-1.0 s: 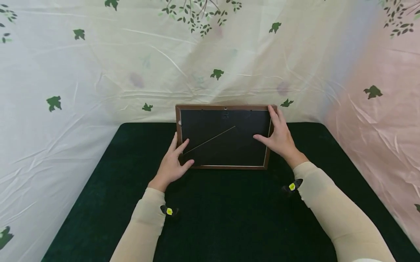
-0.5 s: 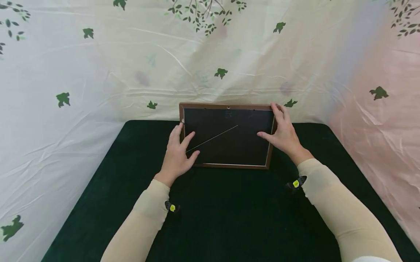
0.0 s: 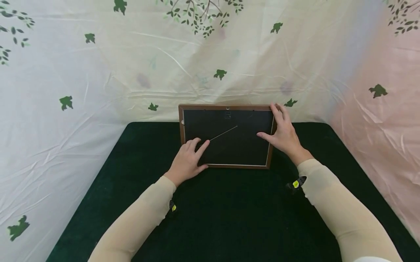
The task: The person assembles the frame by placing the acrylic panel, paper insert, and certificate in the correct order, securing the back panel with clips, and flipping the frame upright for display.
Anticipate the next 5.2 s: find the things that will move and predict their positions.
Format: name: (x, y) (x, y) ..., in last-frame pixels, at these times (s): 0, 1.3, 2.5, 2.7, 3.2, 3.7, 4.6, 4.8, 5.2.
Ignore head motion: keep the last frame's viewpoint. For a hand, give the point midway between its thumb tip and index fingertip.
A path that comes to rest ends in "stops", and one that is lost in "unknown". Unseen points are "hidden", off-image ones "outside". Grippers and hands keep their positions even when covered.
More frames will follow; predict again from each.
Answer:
wooden certificate frame with stand: (226, 137) (230, 130) (227, 133) (226, 133) (228, 132) (230, 137) (233, 145) stops
left hand: (209, 153) (204, 151) (197, 136) (206, 126) (228, 119) (230, 122) (229, 125) (230, 127) (222, 123)
right hand: (265, 119) (264, 128) (260, 147) (261, 146) (260, 147) (246, 155) (207, 166) (205, 168) (225, 161)

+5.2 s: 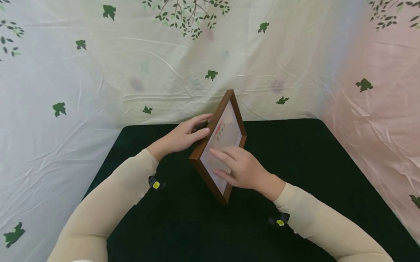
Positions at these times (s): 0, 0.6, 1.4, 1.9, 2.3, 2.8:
wooden certificate frame with stand: (222, 143) (221, 144) (220, 144) (214, 142) (213, 135) (218, 131)
left hand: (211, 122) (206, 158) (204, 156) (188, 147) (176, 131) (174, 118)
right hand: (214, 159) (248, 116) (233, 107) (235, 107) (245, 107) (253, 112)

